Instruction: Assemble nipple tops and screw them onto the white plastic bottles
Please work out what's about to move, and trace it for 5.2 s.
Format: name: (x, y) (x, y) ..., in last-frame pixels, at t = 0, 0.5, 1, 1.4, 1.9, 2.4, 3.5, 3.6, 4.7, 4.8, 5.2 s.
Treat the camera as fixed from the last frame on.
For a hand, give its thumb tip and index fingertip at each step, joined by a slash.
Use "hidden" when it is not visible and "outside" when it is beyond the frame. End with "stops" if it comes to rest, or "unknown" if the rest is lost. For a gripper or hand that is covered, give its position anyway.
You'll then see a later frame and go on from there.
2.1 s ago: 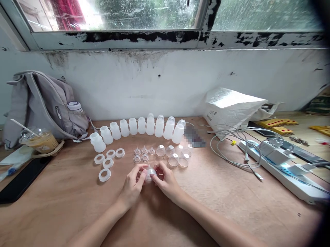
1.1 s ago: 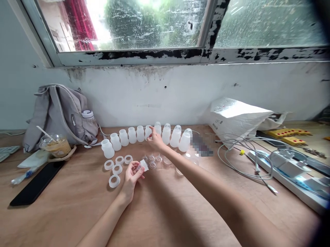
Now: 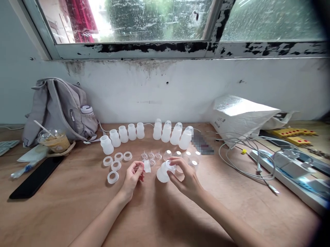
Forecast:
screw ring with clear nipple: (146, 166) (150, 170) (146, 165) (149, 170) (150, 171) (148, 173) (146, 177) (147, 177) (153, 174) (153, 171) (149, 172)
white plastic bottle: (164, 172) (160, 175) (164, 173) (167, 173) (168, 174) (167, 177) (165, 183) (166, 182) (169, 179) (169, 178) (165, 180)
left hand: (144, 164)/(144, 167) (148, 167)/(148, 167) (143, 164)/(145, 166) (147, 167)/(147, 171) (148, 168)/(147, 171) (146, 166)/(144, 177) (146, 167)/(144, 182) (146, 168)/(145, 179) (156, 179)/(155, 167) (155, 177)/(153, 165) (153, 175)/(152, 169)
right hand: (170, 171)/(170, 166) (160, 185)/(160, 170) (165, 179)/(165, 169) (169, 180)/(166, 168) (169, 180)/(167, 169) (169, 184)/(166, 171) (168, 192)/(163, 179) (167, 190)/(164, 176) (171, 171)/(164, 174) (171, 171)/(165, 173) (165, 181)/(163, 176)

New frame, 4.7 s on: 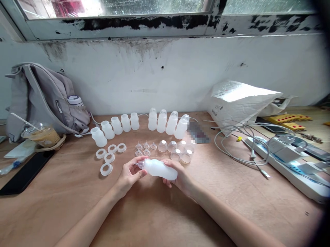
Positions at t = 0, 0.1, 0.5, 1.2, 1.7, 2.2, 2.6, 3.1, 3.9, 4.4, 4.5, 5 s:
screw ring with clear nipple: (145, 165) (146, 162) (142, 163) (142, 162) (142, 167) (138, 157) (133, 152) (151, 161) (157, 166) (157, 166) (156, 166) (157, 169)
white plastic bottle: (162, 169) (162, 168) (157, 170) (157, 170) (157, 174) (150, 172) (137, 170) (143, 177) (145, 180) stops
clear dome cap: (176, 155) (176, 155) (176, 155) (176, 155) (176, 155) (176, 155) (176, 156) (168, 150) (162, 161) (161, 163) (161, 164) (160, 167)
left hand: (148, 170)/(148, 158) (147, 168)/(146, 156) (146, 166)/(146, 160) (144, 162)/(148, 159) (145, 164)/(149, 165) (145, 164)/(143, 157) (141, 162)/(139, 156) (150, 172)/(150, 161) (154, 178)/(153, 166) (154, 179)/(154, 167) (155, 179)/(153, 167) (156, 182)/(150, 166)
right hand: (164, 161)/(158, 164) (164, 161)/(159, 163) (157, 171)/(156, 166) (155, 177)/(156, 164) (155, 175)/(156, 169) (158, 165)/(153, 167) (172, 153)/(176, 147) (173, 154)/(173, 146) (168, 161)/(164, 152) (167, 162)/(163, 155) (167, 161)/(164, 156) (166, 165)/(165, 160)

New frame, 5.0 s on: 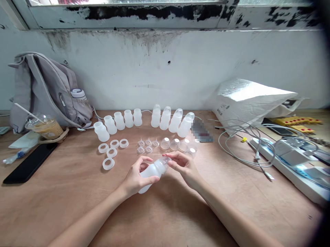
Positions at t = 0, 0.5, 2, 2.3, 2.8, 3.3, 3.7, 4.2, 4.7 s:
screw ring with clear nipple: (160, 166) (158, 160) (145, 110) stops
white plastic bottle: (148, 178) (148, 166) (145, 119) stops
clear dome cap: (163, 164) (161, 158) (145, 106) stops
white screw ring: (124, 143) (124, 143) (124, 143) (124, 143) (124, 143) (136, 157) (134, 156) (150, 166) (150, 168)
clear silicone nipple: (149, 149) (149, 149) (149, 149) (149, 149) (149, 149) (149, 151) (148, 158) (151, 165) (150, 167)
left hand: (158, 179)/(152, 163) (155, 171)/(150, 159) (130, 152)/(130, 145) (130, 152)/(129, 144) (128, 151)/(129, 144) (136, 155)/(137, 151) (136, 156)/(134, 149) (152, 171)/(154, 159) (154, 175)/(154, 160)
right hand: (169, 162)/(168, 158) (164, 159)/(162, 151) (146, 109)/(145, 105) (147, 108)/(145, 105) (146, 107)/(144, 102) (150, 150)/(149, 148) (150, 159)/(149, 158) (160, 159)/(155, 158) (161, 158)/(156, 157)

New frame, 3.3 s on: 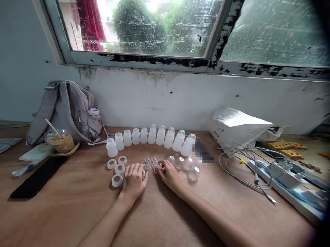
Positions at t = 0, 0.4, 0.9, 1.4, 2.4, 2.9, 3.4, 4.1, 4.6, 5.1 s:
white screw ring: (143, 174) (141, 174) (158, 185) (157, 187) (159, 181) (159, 185) stops
clear silicone nipple: (155, 169) (155, 176) (159, 183) (158, 185) (160, 180) (159, 183) (159, 184) (163, 181) stops
left hand: (145, 172)/(145, 167) (144, 173)/(142, 166) (161, 190)/(163, 177) (162, 193)/(162, 178) (158, 176)/(158, 176) (161, 180)/(161, 182) (160, 181)/(161, 182) (161, 186)/(162, 181) (162, 187)/(162, 183) (160, 188)/(161, 186)
right hand: (158, 168)/(156, 165) (158, 177)/(157, 176) (168, 177)/(163, 175) (169, 176)/(164, 175) (164, 180)/(161, 179) (163, 179)/(161, 181) (162, 179)/(163, 182) (163, 183)/(167, 182) (164, 184)/(168, 183) (164, 185)/(168, 184)

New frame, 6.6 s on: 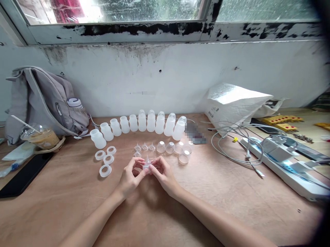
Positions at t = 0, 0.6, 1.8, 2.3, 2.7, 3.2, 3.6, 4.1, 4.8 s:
white screw ring: (147, 168) (144, 170) (154, 166) (152, 164) (152, 164) (153, 155) (156, 157) (154, 160) (154, 162)
clear silicone nipple: (147, 163) (145, 168) (157, 165) (156, 163) (157, 163) (157, 156) (160, 155) (158, 159) (158, 161)
white plastic bottle: (134, 123) (134, 123) (134, 123) (134, 124) (130, 136) (137, 163) (142, 164) stops
left hand: (147, 169)/(144, 162) (146, 167)/(149, 162) (150, 161)/(151, 155) (136, 122)/(135, 119) (128, 129)/(127, 128) (141, 162)/(136, 150) (144, 169)/(144, 155) (145, 169)/(144, 158) (145, 170)/(146, 159)
right hand: (150, 166)/(152, 165) (148, 171)/(147, 167) (158, 161)/(159, 164) (158, 159)/(159, 162) (158, 160)/(158, 162) (161, 157)/(159, 156) (164, 156)/(162, 155) (161, 159)/(160, 159) (161, 159)/(160, 161)

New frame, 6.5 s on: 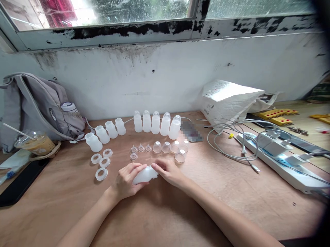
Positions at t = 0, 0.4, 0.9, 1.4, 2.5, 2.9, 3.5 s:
clear dome cap: (180, 156) (180, 156) (180, 156) (178, 152) (158, 164) (157, 168) (159, 170)
right hand: (151, 166)/(152, 170) (149, 173)/(154, 172) (150, 166)/(155, 171) (169, 149)/(175, 152) (159, 159)/(156, 161) (159, 163)/(154, 164) (158, 165)/(154, 163)

